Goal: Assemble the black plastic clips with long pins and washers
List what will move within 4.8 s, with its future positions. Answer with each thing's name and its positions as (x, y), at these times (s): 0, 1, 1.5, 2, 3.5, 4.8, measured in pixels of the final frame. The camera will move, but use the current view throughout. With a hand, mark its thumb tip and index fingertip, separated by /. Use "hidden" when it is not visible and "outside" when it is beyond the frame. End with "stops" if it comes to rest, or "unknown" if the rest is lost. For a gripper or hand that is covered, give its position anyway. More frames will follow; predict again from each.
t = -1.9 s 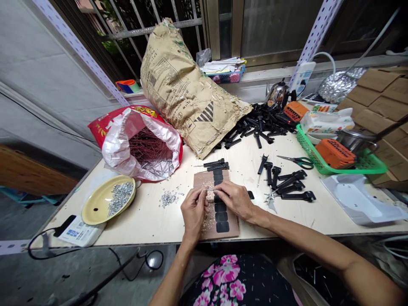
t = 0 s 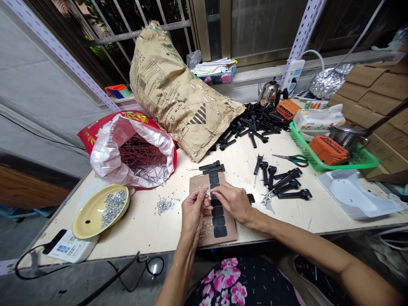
black plastic clip with long pin: (240, 196) (245, 182) (241, 182) (247, 185) (244, 195) (248, 196)
left hand: (207, 191)/(208, 189) (197, 191)/(201, 188) (197, 192)/(200, 188) (196, 195)/(198, 192) (209, 193)/(209, 190) (214, 194)/(212, 193)
right hand: (216, 194)/(212, 194) (220, 183)/(221, 184) (222, 192)/(223, 194) (226, 186)/(224, 186) (220, 196)/(215, 194) (222, 196)/(221, 195)

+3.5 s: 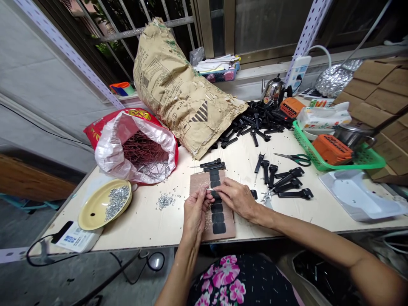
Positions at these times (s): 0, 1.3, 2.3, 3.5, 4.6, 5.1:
black plastic clip with long pin: (244, 193) (247, 193) (246, 193) (243, 194) (241, 179) (243, 194)
left hand: (208, 189)/(208, 187) (213, 191)/(212, 190) (212, 190)/(212, 189) (213, 188)/(213, 186) (194, 190)/(192, 183) (194, 190)/(193, 183)
right hand: (220, 193)/(214, 191) (222, 193)/(220, 192) (221, 192)/(220, 193) (220, 191)/(219, 192) (221, 183)/(221, 191) (219, 203)/(222, 206)

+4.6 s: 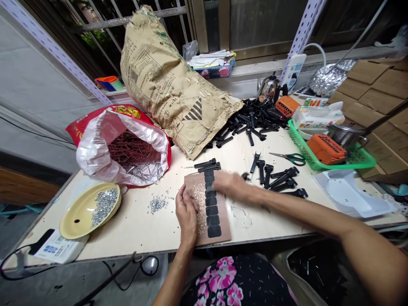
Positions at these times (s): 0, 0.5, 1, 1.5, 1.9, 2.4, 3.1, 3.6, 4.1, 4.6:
black plastic clip with long pin: (237, 180) (239, 196) (245, 188) (251, 180) (255, 174) stops
black plastic clip with long pin: (205, 164) (205, 164) (205, 164) (205, 160) (205, 169) (204, 190) (215, 188) (236, 177) (241, 178) (244, 177)
left hand: (188, 193)/(186, 185) (189, 193)/(187, 185) (183, 195)/(182, 188) (142, 206)/(146, 202) (149, 199)/(155, 198) (157, 196)/(162, 193) (171, 195)/(174, 194) (183, 192)/(184, 185) (194, 190)/(196, 183) (207, 176)/(210, 177)
right hand: (216, 186)/(217, 194) (214, 206)/(218, 208) (208, 170)/(211, 171) (188, 163)/(189, 163) (181, 173)/(178, 172) (172, 195)/(169, 195) (184, 195)/(185, 197) (214, 180)/(214, 182) (221, 180)/(219, 182) (224, 174)/(220, 173)

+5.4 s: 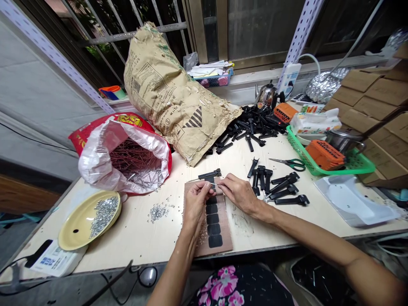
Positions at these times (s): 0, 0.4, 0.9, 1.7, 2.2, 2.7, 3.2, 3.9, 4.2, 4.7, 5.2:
black plastic clip with long pin: (245, 190) (247, 191) (242, 190) (240, 181) (243, 184) (242, 188) (246, 189) (246, 192) (245, 195) (240, 182) (237, 187)
left hand: (211, 184)/(209, 183) (213, 187)/(213, 186) (210, 190)/(211, 191) (204, 190)/(206, 185) (213, 188)/(216, 185) (211, 188)/(211, 186) (213, 191)/(213, 189) (215, 189)/(214, 189) (214, 191)/(213, 191) (201, 191)/(202, 189) (195, 190)/(196, 186)
right hand: (221, 186)/(219, 186) (223, 189)/(223, 190) (221, 191)/(213, 185) (220, 186)/(220, 187) (224, 185)/(223, 186) (221, 188)/(219, 188) (223, 190)/(222, 192) (223, 191)/(223, 192) (220, 193)/(221, 194) (219, 191)/(222, 192) (217, 209)/(220, 216)

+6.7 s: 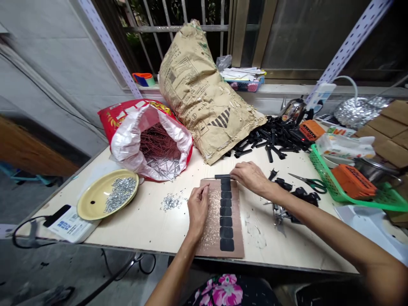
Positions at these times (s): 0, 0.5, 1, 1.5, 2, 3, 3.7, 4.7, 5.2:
black plastic clip with long pin: (271, 198) (279, 194) (288, 191) stops
black plastic clip with long pin: (226, 177) (226, 172) (230, 182) (230, 197) (232, 203) (243, 204) (248, 203) (252, 197) (252, 201)
left hand: (205, 188)/(207, 183) (176, 197)/(178, 194) (182, 191)/(183, 192) (192, 194)/(191, 192) (195, 195)/(195, 193) (210, 196)/(207, 196) (217, 198)/(212, 200) (221, 194)/(217, 191) (221, 194)/(218, 191)
right hand: (233, 177)/(235, 179) (214, 171)/(214, 173) (215, 182)/(208, 180) (208, 198)/(198, 193) (211, 200)/(202, 197) (220, 198)/(220, 199) (224, 199)/(225, 201) (229, 194)/(228, 197) (229, 195)/(229, 197)

